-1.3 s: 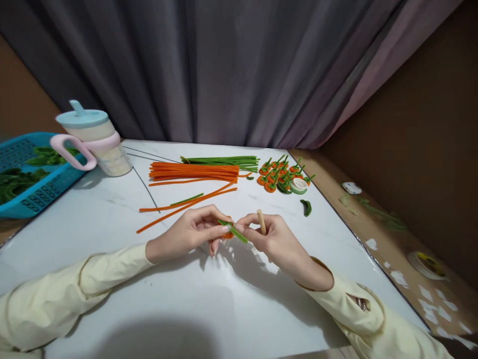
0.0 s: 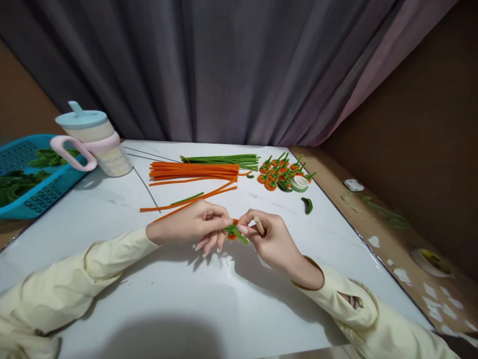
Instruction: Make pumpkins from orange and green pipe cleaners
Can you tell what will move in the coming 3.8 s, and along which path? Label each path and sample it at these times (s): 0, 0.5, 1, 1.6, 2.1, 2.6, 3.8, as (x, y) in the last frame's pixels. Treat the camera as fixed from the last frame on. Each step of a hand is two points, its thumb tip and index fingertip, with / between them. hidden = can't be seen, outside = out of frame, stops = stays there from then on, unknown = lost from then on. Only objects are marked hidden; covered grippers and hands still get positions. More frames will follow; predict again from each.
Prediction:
orange pipe cleaner pumpkin with green stem: (234, 230) (230, 242) (235, 233) (230, 226) (229, 227) (230, 223) (221, 239)
thin wooden stick: (259, 226) (256, 234) (268, 228) (254, 232) (253, 237) (254, 236) (266, 218)
left hand: (238, 226)/(227, 239) (237, 231)/(223, 247) (235, 223)/(226, 239) (229, 235)/(222, 237) (228, 230)/(229, 226) (229, 225)/(228, 210) (220, 236)/(226, 237)
right hand: (240, 227)/(240, 235) (237, 234)/(238, 242) (240, 232)/(244, 234) (235, 228)/(237, 231) (241, 234)/(234, 232) (239, 232)/(235, 228) (253, 229)/(226, 218)

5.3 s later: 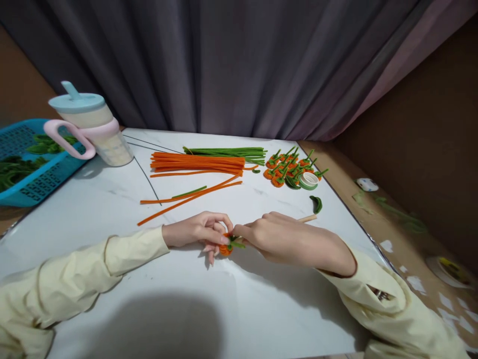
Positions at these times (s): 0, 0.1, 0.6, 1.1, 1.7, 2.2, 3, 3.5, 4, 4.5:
orange pipe cleaner pumpkin with green stem: (228, 243) (228, 245) (231, 245) (231, 243) (234, 246) (230, 244) (229, 233) (229, 258) (235, 268) (237, 258)
thin wooden stick: (278, 229) (279, 231) (262, 238) (245, 245) (243, 249) (244, 247) (255, 236) (264, 239) (264, 253) (259, 261)
left hand: (230, 243)/(231, 236) (231, 244)/(231, 238) (234, 246)/(233, 241) (231, 246)/(236, 243) (228, 252)/(237, 253) (228, 250)/(236, 248) (231, 232)/(230, 228) (226, 254)/(234, 248) (230, 264)/(242, 256) (237, 257)/(241, 250)
right hand: (260, 240)/(244, 241) (258, 243)/(243, 243) (254, 250)/(248, 252) (248, 249)/(246, 253) (239, 248)/(243, 264) (246, 255)/(249, 265) (246, 241)/(248, 243) (240, 257)/(244, 255) (240, 264)/(246, 268) (265, 257)/(249, 267)

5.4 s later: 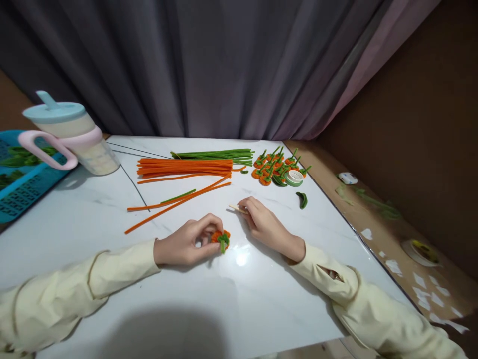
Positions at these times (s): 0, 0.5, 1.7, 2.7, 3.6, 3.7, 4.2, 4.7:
orange pipe cleaner pumpkin with green stem: (220, 239) (224, 215) (222, 211) (225, 216) (228, 215) (227, 213) (227, 215) (226, 218)
thin wooden stick: (243, 211) (231, 188) stops
left hand: (222, 245)/(219, 236) (224, 218)/(226, 212) (224, 214)/(226, 215) (228, 214)/(223, 213) (231, 212)/(227, 211) (230, 210)/(227, 208) (230, 214)/(224, 213) (229, 220)/(222, 215)
right hand: (246, 214)/(238, 211) (235, 217)/(230, 210) (224, 205)/(230, 216) (229, 208)/(231, 214) (233, 207)/(233, 214) (233, 207)/(233, 212) (237, 208)/(230, 215) (241, 210)/(232, 220)

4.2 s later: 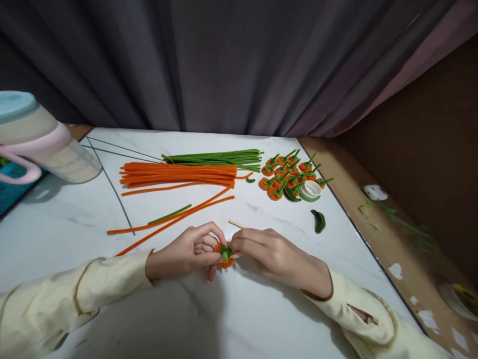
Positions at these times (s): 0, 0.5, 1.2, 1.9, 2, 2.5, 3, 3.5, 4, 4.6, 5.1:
orange pipe cleaner pumpkin with green stem: (225, 256) (225, 257) (223, 253) (225, 253) (225, 253) (226, 253) (222, 252) (225, 244) (226, 248) (231, 245) (236, 248)
left hand: (230, 258)/(222, 248) (228, 262)/(219, 251) (225, 257)/(216, 250) (227, 254)/(222, 245) (223, 257)/(221, 248) (224, 259)/(225, 250) (221, 261)/(219, 259) (224, 253)/(221, 241) (222, 235)/(218, 247) (222, 238)/(215, 250) (227, 249)/(218, 256)
right hand: (239, 251)/(230, 255) (243, 248)/(231, 260) (244, 252)/(230, 260) (250, 247)/(231, 256) (253, 248)/(233, 259) (245, 238)/(242, 254) (242, 252)/(236, 265) (235, 241)/(236, 252) (251, 246)/(246, 257) (257, 251)/(240, 251) (257, 249)/(243, 256)

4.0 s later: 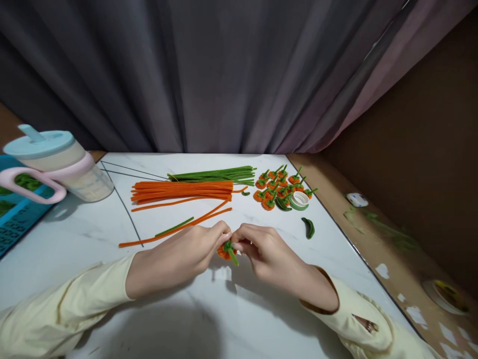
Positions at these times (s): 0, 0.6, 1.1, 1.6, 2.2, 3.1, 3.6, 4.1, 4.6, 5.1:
orange pipe cleaner pumpkin with green stem: (226, 249) (230, 248) (235, 249) (235, 243) (238, 252) (238, 244) (242, 249) (239, 243) (239, 238) (237, 224)
left hand: (222, 239)/(219, 250) (223, 242)/(217, 253) (227, 251)/(219, 258) (227, 252)/(220, 261) (233, 248)/(225, 260) (230, 247)/(226, 259) (235, 247)/(228, 260) (231, 253)/(227, 261) (231, 248)/(231, 255) (231, 239)/(233, 243)
right hand: (247, 248)/(242, 255) (252, 252)/(238, 252) (252, 250)/(240, 255) (250, 247)/(244, 254) (253, 241)/(238, 251) (257, 240)/(240, 248) (258, 235)/(244, 247) (248, 241)/(249, 250) (252, 237)/(248, 246) (252, 230)/(244, 234)

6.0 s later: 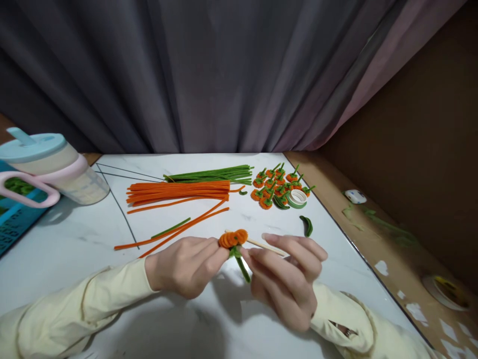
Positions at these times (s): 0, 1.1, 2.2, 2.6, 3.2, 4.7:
orange pipe cleaner pumpkin with green stem: (233, 241) (236, 231) (227, 252) (230, 247) (228, 253) (218, 243)
left hand: (217, 261)/(234, 260) (228, 220)/(221, 237) (227, 228)/(217, 247) (214, 250)/(217, 258) (211, 254)/(219, 258) (215, 227)/(216, 236)
right hand: (250, 253)/(243, 269) (245, 225)/(247, 237) (244, 243)/(241, 255) (248, 245)/(241, 255) (246, 253)/(238, 259) (223, 237)/(227, 244)

